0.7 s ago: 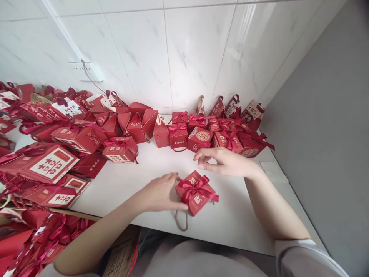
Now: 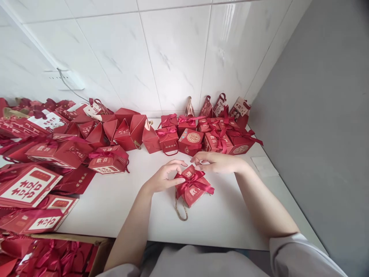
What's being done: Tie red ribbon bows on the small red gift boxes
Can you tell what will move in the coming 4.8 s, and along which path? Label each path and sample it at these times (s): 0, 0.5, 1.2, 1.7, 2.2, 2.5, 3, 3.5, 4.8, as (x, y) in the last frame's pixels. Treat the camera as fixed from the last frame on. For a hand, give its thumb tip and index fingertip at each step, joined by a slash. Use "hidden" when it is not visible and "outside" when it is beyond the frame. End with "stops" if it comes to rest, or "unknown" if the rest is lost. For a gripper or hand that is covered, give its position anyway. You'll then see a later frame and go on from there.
small red gift box with ribbon bow and rope handles: (192, 185) (194, 187) (186, 174) (181, 173) (182, 173) (182, 172) (182, 172) (182, 173) (187, 173)
left hand: (185, 181)/(181, 179) (188, 176)/(181, 182) (185, 168)/(181, 170) (169, 164)/(166, 166) (171, 173)/(161, 180) (170, 173)/(161, 179) (169, 172)/(162, 180) (171, 177)/(165, 182) (160, 180)/(161, 180)
right hand: (198, 169)/(195, 168) (202, 179)/(202, 177) (187, 165)/(198, 168) (189, 160)/(192, 169) (190, 164)/(199, 171) (190, 164)/(197, 170) (189, 161)/(197, 168) (190, 165)/(197, 169) (191, 154)/(193, 161)

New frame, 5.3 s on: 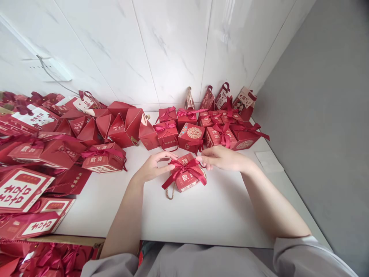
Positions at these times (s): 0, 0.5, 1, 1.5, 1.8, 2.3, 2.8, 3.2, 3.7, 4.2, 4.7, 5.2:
small red gift box with ribbon bow and rope handles: (186, 172) (182, 173) (181, 171) (181, 172) (182, 174) (175, 168) (176, 169) (178, 173) (177, 173) (178, 174) (181, 176) (181, 176)
left hand: (175, 165)/(177, 160) (172, 158)/(173, 161) (170, 155)/(169, 159) (173, 166)/(172, 165) (173, 165)/(170, 169) (167, 155)/(169, 161) (168, 156)/(171, 161) (173, 161)/(169, 168) (173, 160)/(169, 167) (174, 159)/(170, 167) (181, 173)/(171, 170) (181, 174)/(171, 169)
right hand: (197, 160)/(208, 167) (194, 175)/(203, 171) (193, 176)/(207, 172) (193, 176)/(204, 173) (192, 168)/(200, 168) (189, 159)/(188, 159) (186, 166)/(183, 163) (183, 176)/(178, 171) (180, 180)/(178, 171) (180, 182)/(179, 173) (187, 163)/(191, 166) (186, 162)/(187, 170)

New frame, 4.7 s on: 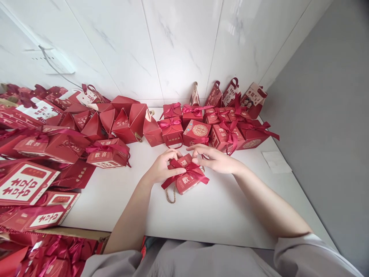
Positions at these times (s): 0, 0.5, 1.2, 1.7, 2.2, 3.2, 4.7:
left hand: (186, 171)/(175, 167) (186, 172)/(175, 166) (182, 164)/(176, 170) (178, 158)/(180, 167) (176, 159)/(172, 157) (170, 176)/(158, 180) (173, 155)/(171, 154)
right hand: (193, 161)/(197, 164) (192, 159)/(192, 168) (194, 155)/(192, 167) (194, 152)/(189, 163) (194, 159)/(197, 168) (195, 164)/(205, 168) (197, 159)/(197, 168)

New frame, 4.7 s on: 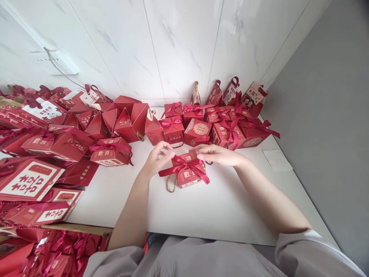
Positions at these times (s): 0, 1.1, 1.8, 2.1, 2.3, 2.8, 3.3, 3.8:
left hand: (174, 153)/(172, 151) (188, 165)/(187, 164) (174, 169)/(163, 173) (172, 171)/(160, 174) (171, 171)/(160, 174) (173, 174)/(161, 177) (174, 179)/(167, 180) (173, 180)/(166, 180)
right hand: (198, 157)/(198, 165) (198, 160)/(203, 163) (199, 161)/(204, 166) (199, 162)/(206, 168) (198, 162)/(205, 168) (197, 161)/(206, 163) (198, 164)/(208, 165) (200, 163)/(206, 166)

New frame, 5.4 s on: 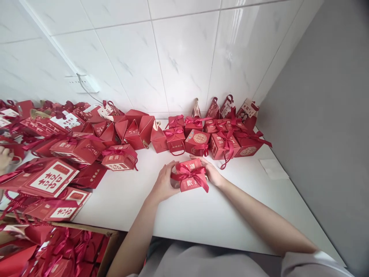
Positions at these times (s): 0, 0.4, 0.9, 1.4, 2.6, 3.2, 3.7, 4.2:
small red gift box with ribbon bow and rope handles: (190, 175) (184, 173) (183, 173) (181, 150) (173, 150) (168, 152) (166, 153) (176, 150)
left hand: (184, 185)/(178, 161) (184, 184)/(178, 164) (181, 186)/(175, 164) (166, 153)/(174, 146) (158, 154)/(169, 148) (164, 149)/(179, 150) (168, 150)/(179, 150) (161, 154)/(161, 144)
right hand: (200, 162)/(191, 157) (197, 182)/(189, 158) (194, 189)/(189, 159) (190, 159)/(190, 146) (189, 160)/(187, 152) (191, 155)/(187, 156) (191, 155)/(186, 158) (187, 165)/(187, 148)

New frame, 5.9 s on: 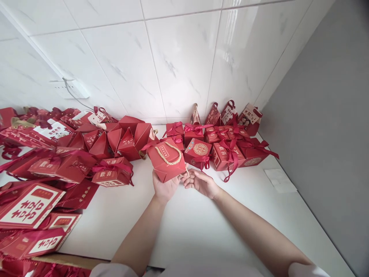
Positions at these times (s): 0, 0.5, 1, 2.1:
small red gift box with ribbon bow and rope handles: (167, 160) (171, 166) (191, 185) (180, 187)
left hand: (155, 164)/(178, 159) (156, 165)/(175, 161) (173, 182)/(184, 163) (183, 181)/(172, 163)
right hand: (194, 172)/(186, 176) (192, 171)/(186, 176) (193, 169)/(187, 169) (200, 167)/(198, 170)

